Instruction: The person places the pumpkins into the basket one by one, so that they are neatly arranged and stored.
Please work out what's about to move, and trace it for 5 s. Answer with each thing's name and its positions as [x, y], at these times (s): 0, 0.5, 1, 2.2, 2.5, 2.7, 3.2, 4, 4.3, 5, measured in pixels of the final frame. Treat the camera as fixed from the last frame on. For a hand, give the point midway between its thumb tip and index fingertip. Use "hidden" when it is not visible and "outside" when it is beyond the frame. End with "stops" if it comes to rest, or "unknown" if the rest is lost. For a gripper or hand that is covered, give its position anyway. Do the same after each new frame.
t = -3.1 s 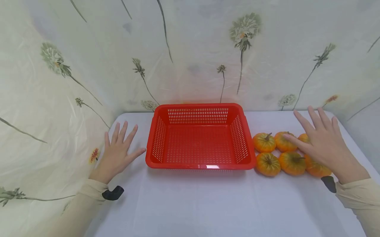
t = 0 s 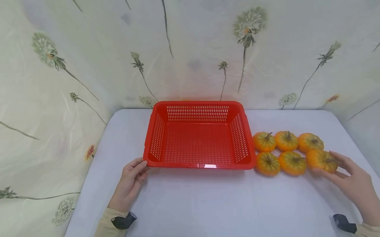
small orange pumpkin: [321, 162] [317, 152] [308, 144] [250, 125] [240, 123] [234, 121] [218, 119] [196, 119] [189, 122] [180, 126]
right hand: [328, 158] [321, 149] [309, 141] [254, 124] [245, 123] [240, 121] [224, 118] [202, 119] [195, 122] [186, 125]

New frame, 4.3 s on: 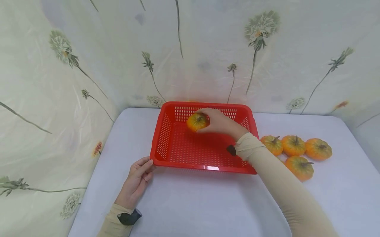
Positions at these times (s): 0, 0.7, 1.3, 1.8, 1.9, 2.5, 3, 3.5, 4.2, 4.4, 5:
small orange pumpkin: [197, 122] [188, 126] [185, 127] stops
right hand: [203, 123] [193, 126] [191, 127] [191, 127] [191, 127] [193, 124] [194, 119] [201, 111] [228, 113] [237, 114] [265, 127]

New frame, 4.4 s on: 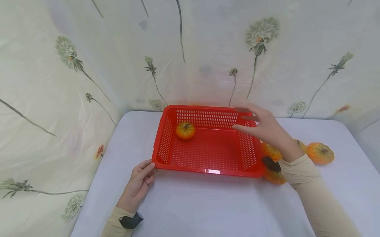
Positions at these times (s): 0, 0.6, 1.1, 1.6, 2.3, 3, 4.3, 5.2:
small orange pumpkin: [302, 172] [302, 172] [302, 172] [302, 172] [302, 172] [301, 171] [304, 169] [299, 158]
right hand: [238, 117] [266, 130] [288, 141] [301, 152] [303, 162] [303, 166] [306, 164] [302, 155]

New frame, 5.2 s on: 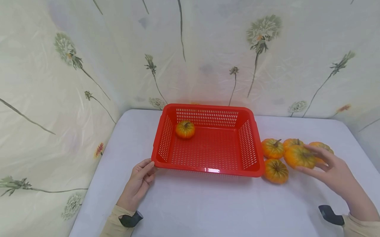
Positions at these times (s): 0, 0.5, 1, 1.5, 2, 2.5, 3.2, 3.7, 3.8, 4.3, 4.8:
small orange pumpkin: [300, 157] [294, 151] [285, 147] [273, 144] [259, 141] [243, 141] [229, 137] [219, 137] [216, 138] [205, 142] [196, 146]
right hand: [302, 154] [297, 149] [288, 145] [278, 142] [263, 140] [248, 140] [233, 137] [224, 137] [221, 138] [211, 142] [201, 145]

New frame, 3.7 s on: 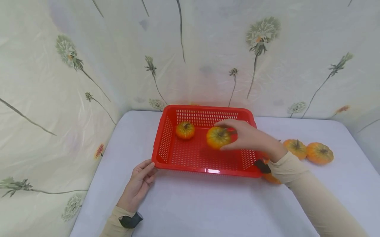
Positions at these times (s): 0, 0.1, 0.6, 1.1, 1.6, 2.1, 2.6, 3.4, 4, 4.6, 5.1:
small orange pumpkin: [218, 138] [216, 139] [205, 143] [196, 147] [189, 149] [184, 150] stops
right hand: [223, 137] [221, 138] [210, 143] [201, 145] [194, 147] [190, 149] [189, 149] [189, 148] [190, 140] [205, 135] [223, 137]

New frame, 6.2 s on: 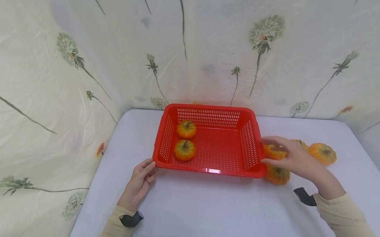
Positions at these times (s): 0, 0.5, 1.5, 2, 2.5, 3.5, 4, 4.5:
small orange pumpkin: [277, 173] [277, 173] [277, 172] [278, 172] [279, 170] [292, 157] [287, 151] [277, 144]
right hand: [265, 149] [277, 159] [280, 169] [281, 168] [283, 167] [295, 155] [290, 149] [281, 142]

